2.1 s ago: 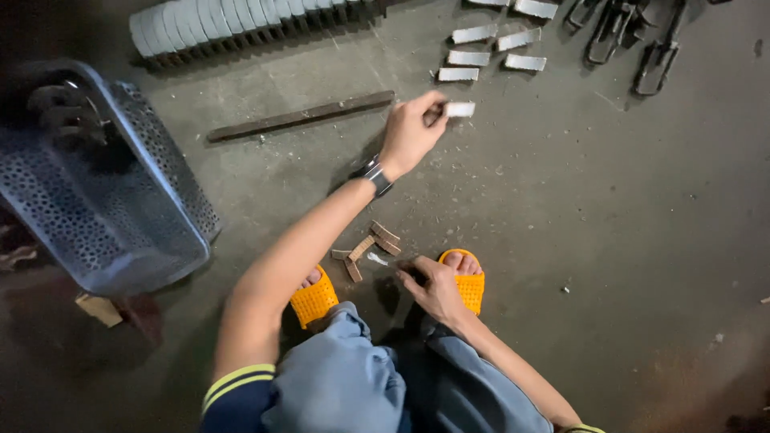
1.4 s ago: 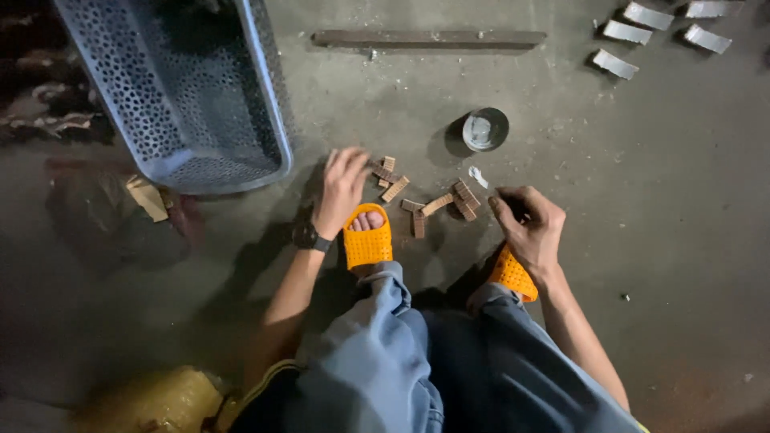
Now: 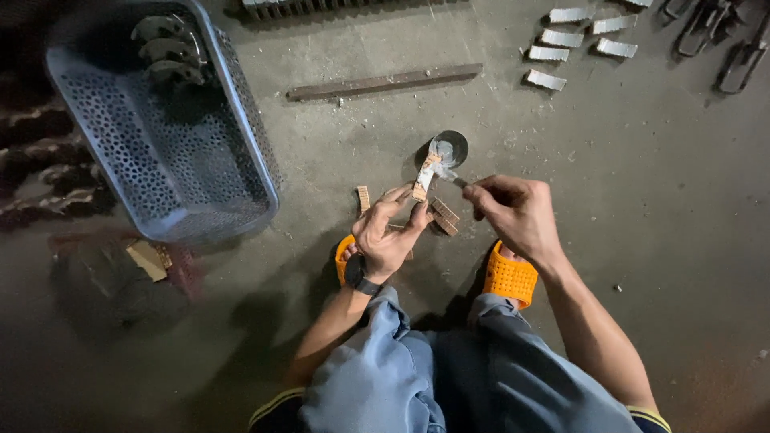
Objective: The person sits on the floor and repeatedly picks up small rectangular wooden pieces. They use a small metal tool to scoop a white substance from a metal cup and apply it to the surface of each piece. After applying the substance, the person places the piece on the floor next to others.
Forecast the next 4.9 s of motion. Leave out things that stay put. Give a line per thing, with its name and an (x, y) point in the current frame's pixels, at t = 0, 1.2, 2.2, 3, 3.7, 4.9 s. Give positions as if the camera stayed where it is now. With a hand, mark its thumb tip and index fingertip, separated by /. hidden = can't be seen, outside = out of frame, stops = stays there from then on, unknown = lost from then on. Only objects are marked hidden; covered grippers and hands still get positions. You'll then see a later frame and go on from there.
small metal spatula: (455, 179) (426, 169) (459, 174) (493, 154) (457, 228) (457, 195)
small rectangular wooden piece: (426, 176) (426, 215) (421, 172) (429, 172) (623, 69) (604, 74)
left hand: (423, 202)/(409, 203) (422, 194)/(432, 177) (420, 196)/(406, 193) (418, 197)/(407, 187) (595, 71)/(609, 51) (359, 214)/(354, 203)
right hand: (469, 190)/(468, 198) (436, 197)/(438, 187) (474, 186)/(468, 190) (503, 172)/(495, 187) (459, 233)/(457, 239) (466, 206)/(471, 200)

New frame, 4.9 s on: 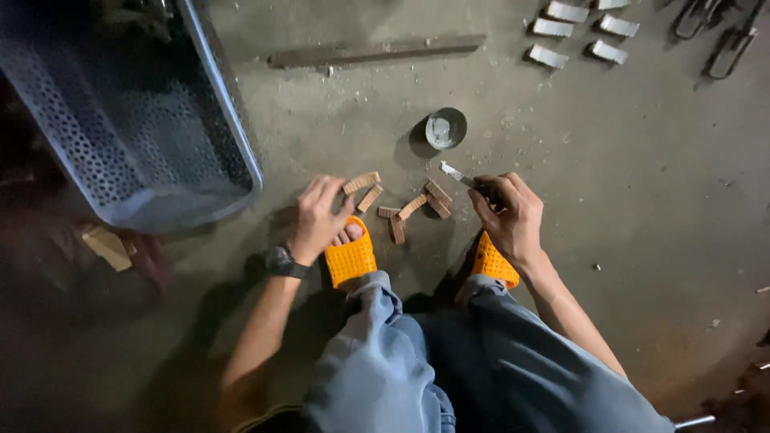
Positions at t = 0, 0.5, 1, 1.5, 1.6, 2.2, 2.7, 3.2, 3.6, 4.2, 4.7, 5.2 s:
small metal spatula: (462, 178) (520, 153) (537, 166) (503, 185) (496, 189) (456, 211) (464, 184) (482, 162) (466, 170) (481, 178) (457, 185) (460, 175)
round metal cup: (445, 129) (445, 129) (424, 163) (438, 188) (444, 191) (436, 188) (438, 167) (434, 132) stops
small rectangular wooden piece: (369, 198) (369, 198) (369, 198) (369, 198) (369, 198) (369, 198) (369, 198) (369, 198) (369, 198) (402, 186) (443, 170) (444, 168)
left hand: (352, 196)/(348, 185) (464, 153)/(429, 99) (412, 178)/(419, 142) (407, 171)/(445, 159) (419, 175)/(455, 158) (407, 158)/(450, 154) (408, 131)/(452, 157) (449, 161)/(421, 99) (367, 218)/(348, 198) (392, 202)/(382, 191) (449, 195)/(430, 194) (444, 190)/(432, 192)
right hand: (471, 189)/(477, 183) (512, 177)/(523, 161) (548, 180)/(547, 181) (508, 223)/(509, 210) (512, 219)/(503, 200) (471, 218)/(462, 223) (480, 194)/(482, 186) (493, 173)/(501, 169) (472, 182)/(482, 178) (493, 192)/(485, 204) (468, 193)/(467, 206) (476, 189)/(470, 193)

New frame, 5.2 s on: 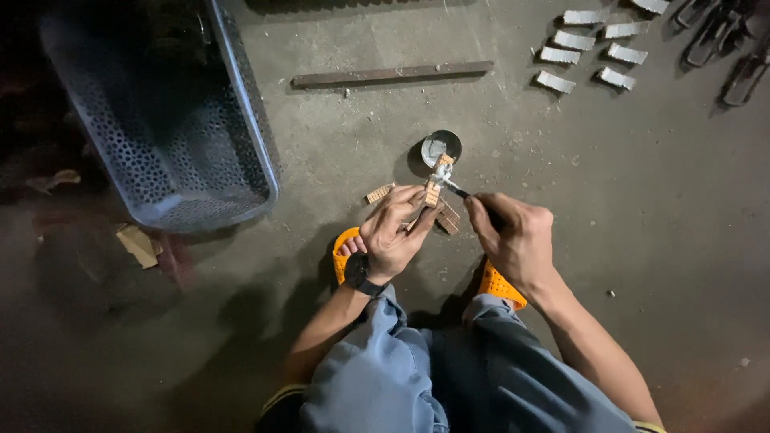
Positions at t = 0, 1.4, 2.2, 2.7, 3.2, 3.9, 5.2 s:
small metal spatula: (456, 189) (480, 155) (455, 189) (484, 173) (445, 216) (461, 201) (454, 205)
small rectangular wooden piece: (438, 180) (441, 188) (436, 183) (417, 186) (524, 121) (605, 102) (605, 102)
small rectangular wooden piece: (379, 194) (379, 194) (379, 194) (379, 194) (379, 194) hidden (424, 184)
left hand: (439, 202)/(426, 203) (439, 208)/(425, 203) (438, 206)/(425, 208) (411, 209)/(399, 198) (502, 135)/(515, 117) (542, 95)/(552, 88) (417, 214)/(393, 204)
right hand: (471, 203)/(466, 207) (487, 175)/(479, 191) (467, 200)/(463, 206) (499, 189)/(499, 190) (453, 229)/(460, 222) (475, 213)/(479, 214) (467, 222)/(459, 233)

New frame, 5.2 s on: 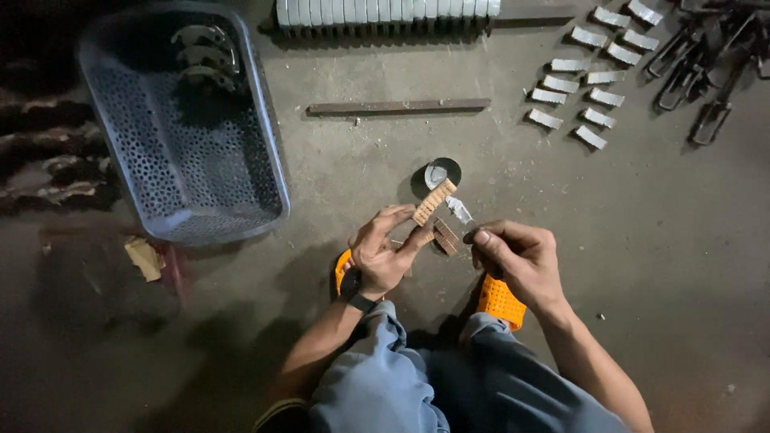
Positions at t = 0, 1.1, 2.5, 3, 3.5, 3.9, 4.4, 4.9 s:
small metal spatula: (464, 218) (479, 180) (469, 196) (457, 199) (494, 223) (498, 246) (512, 205) (468, 202)
small rectangular wooden piece: (434, 201) (441, 204) (437, 196) (439, 204) (447, 169) (539, 136) stops
left hand: (429, 227)/(408, 216) (440, 231)/(423, 223) (435, 217)/(422, 213) (438, 221)/(428, 225) (438, 189)/(430, 176) (534, 139)/(535, 130) (405, 191)/(406, 185) (413, 246)/(412, 236)
right hand: (477, 234)/(468, 243) (493, 201)/(486, 211) (481, 211)/(479, 219) (472, 213)/(466, 217) (501, 234)/(506, 229) (505, 255)/(511, 249) (517, 214)/(523, 214) (471, 211)/(475, 210)

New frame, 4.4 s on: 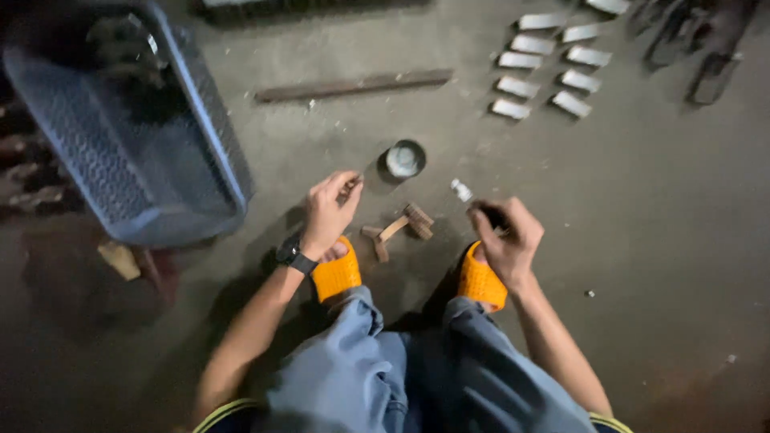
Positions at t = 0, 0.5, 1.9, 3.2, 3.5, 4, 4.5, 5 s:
small metal spatula: (468, 197) (416, 199) (403, 214) (412, 162) (406, 197) (406, 212) (438, 177) (480, 170)
small rectangular wooden piece: (393, 227) (387, 226) (384, 192) (399, 211) (387, 197) (384, 195) (383, 197) (406, 186)
left hand: (360, 184)/(359, 178) (379, 238)/(377, 228) (381, 220)/(367, 219) (395, 230)/(381, 212) (382, 219)/(369, 215) (383, 218)/(369, 216) (378, 218)/(365, 212) (401, 207)/(390, 196)
right hand: (474, 207)/(480, 207) (419, 208)/(424, 208) (420, 226)/(416, 233) (408, 193)/(412, 188) (416, 211)/(411, 224) (421, 226)/(419, 229) (452, 194)/(446, 201) (495, 191)/(492, 195)

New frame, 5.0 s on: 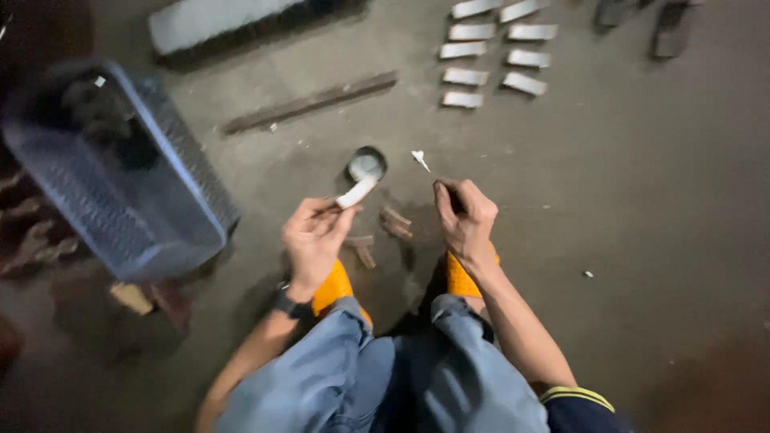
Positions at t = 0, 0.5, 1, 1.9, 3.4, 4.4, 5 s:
small metal spatula: (425, 166) (388, 232) (415, 211) (388, 205) (359, 190) (354, 167) (366, 200)
small rectangular wooden piece: (356, 192) (523, 105) stops
small rectangular wooden piece: (359, 241) (359, 241) (359, 241) hidden (314, 207) (343, 216) (325, 206)
left hand: (353, 213)/(341, 205) (511, 112)/(520, 96) (374, 146)/(378, 144) (331, 248)/(331, 239) (328, 229)/(315, 233) (347, 230)/(334, 224) (336, 225)/(322, 229)
right hand: (443, 184)/(441, 189) (398, 239)/(404, 236) (427, 224)/(436, 220) (403, 212)/(400, 209) (374, 203)/(372, 210) (356, 196)/(361, 197) (380, 211)/(383, 219)

